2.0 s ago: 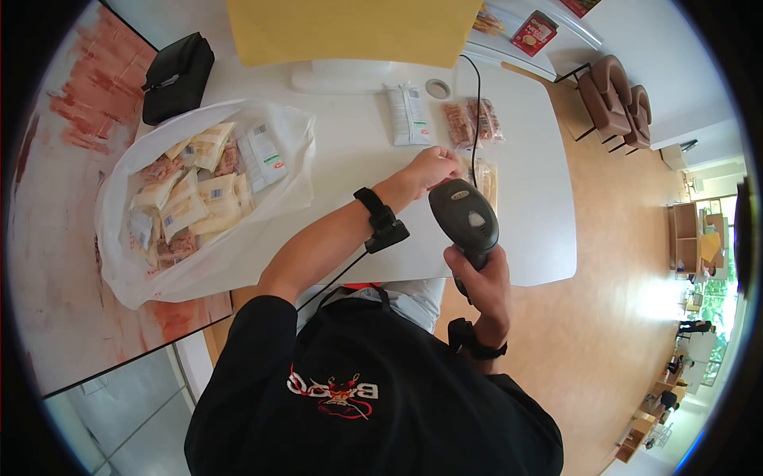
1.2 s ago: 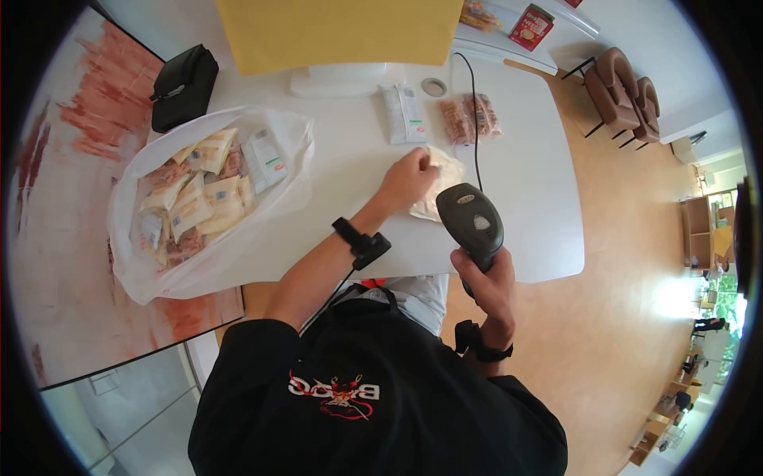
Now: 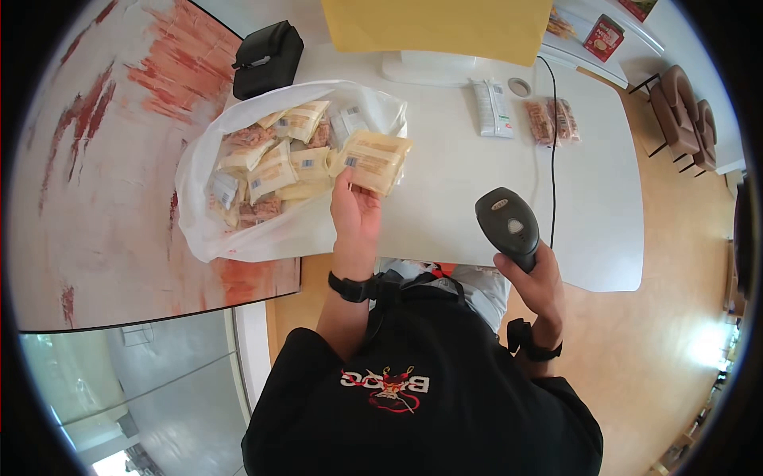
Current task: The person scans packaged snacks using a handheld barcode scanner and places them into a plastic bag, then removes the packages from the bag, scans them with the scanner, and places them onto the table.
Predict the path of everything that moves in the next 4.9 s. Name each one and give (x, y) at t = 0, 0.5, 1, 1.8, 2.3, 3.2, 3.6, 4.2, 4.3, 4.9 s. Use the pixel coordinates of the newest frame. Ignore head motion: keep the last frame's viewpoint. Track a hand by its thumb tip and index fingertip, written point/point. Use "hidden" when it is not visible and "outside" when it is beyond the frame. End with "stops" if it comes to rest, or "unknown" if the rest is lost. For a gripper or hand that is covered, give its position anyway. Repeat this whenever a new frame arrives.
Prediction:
black handheld barcode scanner: (509, 224) (512, 217) (505, 211) (513, 213) (518, 212) (544, 202) (526, 199) (517, 197) (519, 198) (529, 200)
yellow snack packet: (373, 162) (292, 163) (350, 139) (345, 126) (359, 112) stops
white snack packet: (494, 108) (494, 108) (494, 108) (494, 108) (494, 108) (498, 141) (443, 168) (335, 124) (347, 124) (352, 129)
left hand: (343, 169)/(351, 161) (282, 181)/(286, 172) (357, 155)/(355, 142) (366, 131)/(376, 117) (446, 119)/(456, 121) (492, 152)/(489, 143) (445, 185)/(445, 176) (323, 137)/(305, 128) (338, 139)/(314, 122) (395, 141)/(379, 115)
right hand: (499, 259)/(505, 244) (500, 249)/(508, 238) (495, 245)/(503, 233) (504, 246)/(509, 235) (507, 244)/(513, 233) (525, 234)/(529, 235) (509, 233)/(513, 233) (503, 230)/(509, 225) (505, 231)/(511, 226) (516, 232)/(520, 226)

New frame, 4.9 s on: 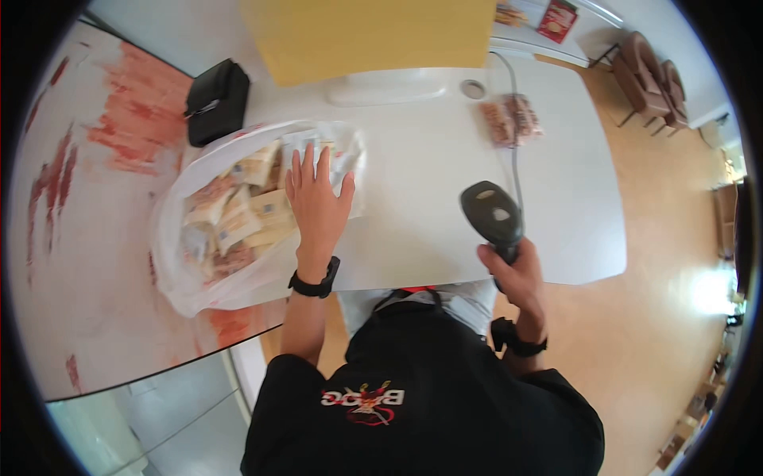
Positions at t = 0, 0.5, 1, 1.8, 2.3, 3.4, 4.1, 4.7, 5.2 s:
black handheld barcode scanner: (492, 214) (524, 232) (522, 230) (499, 225) (494, 197) (457, 218) (462, 208) stops
clear packet of reddish-brown snack: (497, 123) (497, 123) (522, 128) (496, 145) hidden (370, 199) (211, 180) (212, 167) (218, 167)
clear packet of reddish-brown snack: (523, 117) (523, 117) (544, 121) (521, 128) (448, 159) stops
left hand: (348, 175)/(327, 151) (512, 153)/(501, 112) (539, 152)/(542, 111) (511, 166)/(522, 135) (439, 179)/(435, 140) (367, 194)/(375, 190) (206, 176)/(192, 167) (225, 161)/(218, 157) (259, 166)/(243, 156)
right hand: (482, 251)/(487, 242) (510, 265)/(519, 249) (510, 266)/(524, 244) (491, 262)/(506, 245) (484, 232)/(491, 215) (452, 252)/(457, 232) (454, 242)/(463, 231) (461, 243)/(468, 230) (460, 244)/(467, 227)

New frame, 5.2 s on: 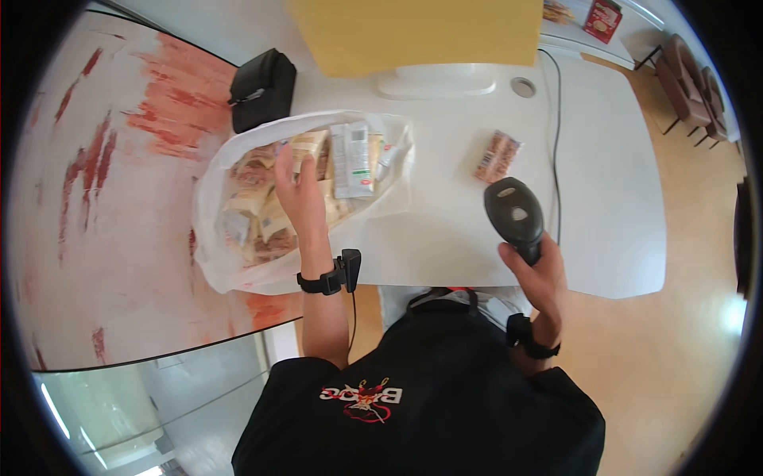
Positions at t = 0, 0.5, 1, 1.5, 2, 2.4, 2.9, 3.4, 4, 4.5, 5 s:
black handheld barcode scanner: (515, 213) (541, 215) (507, 220) (505, 212) (511, 218) (518, 220) (514, 216) (513, 216) (501, 218) (481, 229) (505, 222)
clear packet of reddish-brown snack: (497, 157) (499, 163) (476, 157) (300, 196) (319, 182) stops
yellow snack packet: (248, 198) (248, 198) (248, 198) (248, 198) (248, 198) (248, 198) (248, 198) (244, 217) (377, 191) (418, 193) (468, 135)
left hand: (306, 156)/(290, 145) (499, 174)/(483, 152) (478, 182)/(464, 164) (305, 203)/(307, 192) (324, 191)/(338, 194) (355, 194)/(363, 201) (248, 208)/(251, 216) (242, 226)/(243, 221) (349, 189)/(369, 176) (400, 191)/(405, 179) (454, 122)/(458, 119)
right hand: (505, 247)/(513, 231) (523, 248)/(530, 243) (494, 255)/(503, 242) (496, 248)/(504, 239) (501, 253)/(510, 240) (505, 252)/(516, 245) (504, 251)/(514, 247) (503, 251)/(512, 239) (492, 254)/(499, 237) (476, 265)/(480, 247) (496, 256)/(501, 238)

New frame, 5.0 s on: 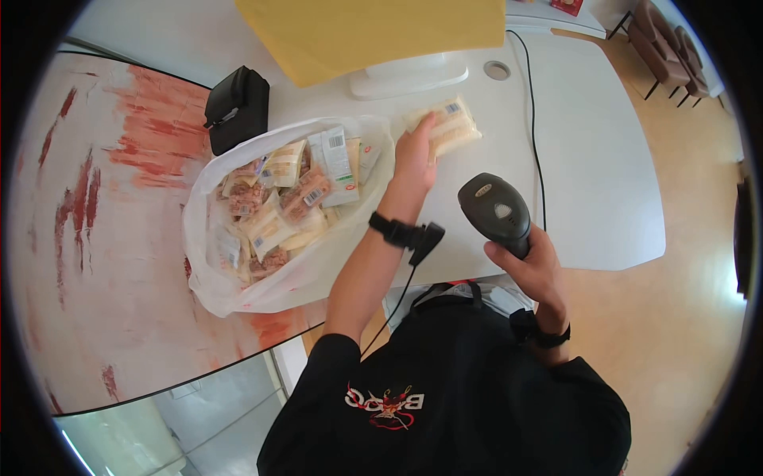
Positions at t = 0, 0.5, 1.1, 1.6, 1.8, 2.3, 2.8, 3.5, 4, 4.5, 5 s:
black handheld barcode scanner: (495, 209) (500, 204) (487, 205) (496, 209) (499, 209) (478, 229) (487, 218) (487, 217) (495, 218) (506, 214) (515, 207)
white snack packet: (334, 165) (334, 165) (334, 165) (334, 165) (334, 165) (334, 165) (334, 165) (331, 157) (353, 174) (405, 208) (370, 153)
clear packet of reddish-brown snack: (305, 195) (305, 195) (305, 194) (304, 195) (321, 206) (390, 184) (433, 195) (391, 165) stops
yellow snack packet: (446, 126) (435, 105) stops
left hand: (430, 115)/(434, 112) (413, 128)/(404, 118) (307, 204)/(321, 200) (306, 196)/(320, 197) (325, 195)/(338, 191) (418, 202)/(415, 189) (455, 216)/(455, 204) (337, 175)/(309, 158) (382, 184)/(378, 166) (429, 217)/(426, 194) (417, 168)/(388, 143)
right hand: (489, 247)/(492, 227) (492, 239)/(497, 228) (482, 239)/(488, 230) (490, 243)/(495, 232) (491, 246)/(498, 236) (474, 269)/(476, 248) (481, 258)/(487, 241) (482, 255)/(487, 241) (487, 259)/(492, 245) (494, 255)/(497, 244) (499, 246)/(506, 243)

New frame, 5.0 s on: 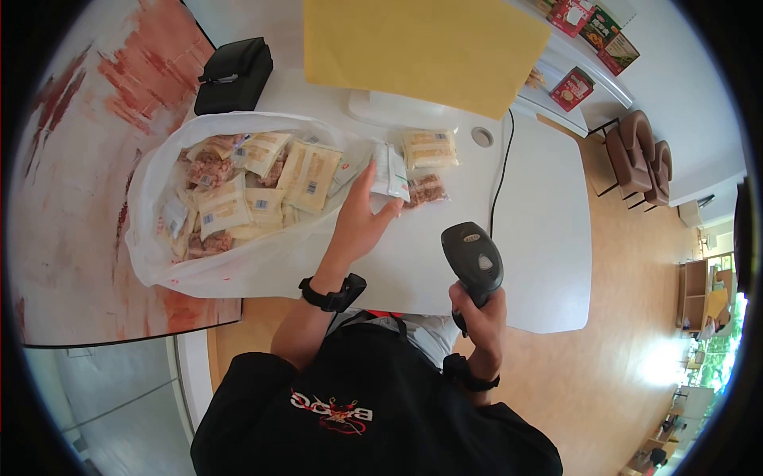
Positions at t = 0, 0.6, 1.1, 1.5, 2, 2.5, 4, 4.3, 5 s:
black handheld barcode scanner: (473, 258) (464, 258) (463, 257) (463, 258) (441, 274) (467, 265) (459, 264) (460, 264) (480, 270)
yellow snack packet: (310, 176) (311, 170) (320, 178) (326, 171) (378, 200) (396, 192) (384, 180) stops
white snack packet: (389, 173) (378, 141) stops
white snack packet: (345, 174) (345, 174) (345, 174) (345, 174) (345, 174) (345, 174) (345, 174) (317, 163) (417, 210)
left hand: (395, 199)/(374, 167) (313, 179)/(287, 162) (304, 186)/(287, 170) (311, 169)/(306, 161) (354, 191)/(353, 183) (370, 185)/(372, 180) (321, 172)/(329, 166) (313, 182)/(319, 184) (400, 237)/(400, 222)
right hand: (452, 288)/(456, 287) (449, 286)/(452, 289) (448, 286)/(451, 290) (447, 287)/(451, 289) (429, 309)/(433, 293) (451, 294)/(456, 287) (444, 297)/(450, 287) (445, 296)/(452, 286) (452, 300)/(458, 285)

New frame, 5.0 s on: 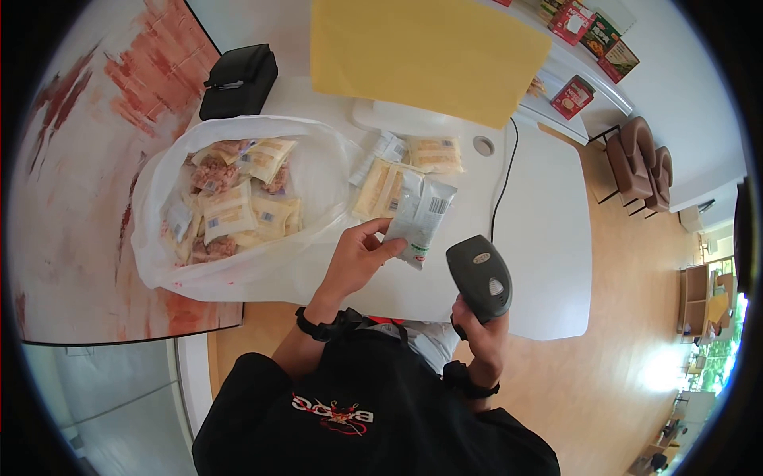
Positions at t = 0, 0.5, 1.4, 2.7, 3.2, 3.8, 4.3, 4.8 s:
black handheld barcode scanner: (480, 277) (474, 269) (463, 267) (459, 280) (474, 274) (502, 274) (482, 269) (477, 269)
clear packet of reddish-brown snack: (222, 151) (222, 151) (222, 151) (222, 151) (222, 151) (222, 151) (247, 148) (306, 163)
white snack packet: (420, 218) (412, 256) (414, 163) stops
yellow snack packet: (266, 159) (266, 159) (266, 159) (382, 219) (429, 259) (481, 207) stops
left hand: (403, 244)/(403, 230) (391, 264)/(397, 261) (290, 181)/(299, 176) (341, 209)/(353, 207) (408, 246)/(416, 245) (411, 213)/(416, 212) (246, 142)/(261, 142) (288, 184)/(292, 194)
right hand: (453, 307)/(459, 292) (451, 301)/(456, 292) (445, 299)/(451, 292) (442, 312)/(447, 298) (455, 304)/(461, 295) (482, 300)/(486, 295) (465, 297)/(470, 289) (462, 297)/(468, 287)

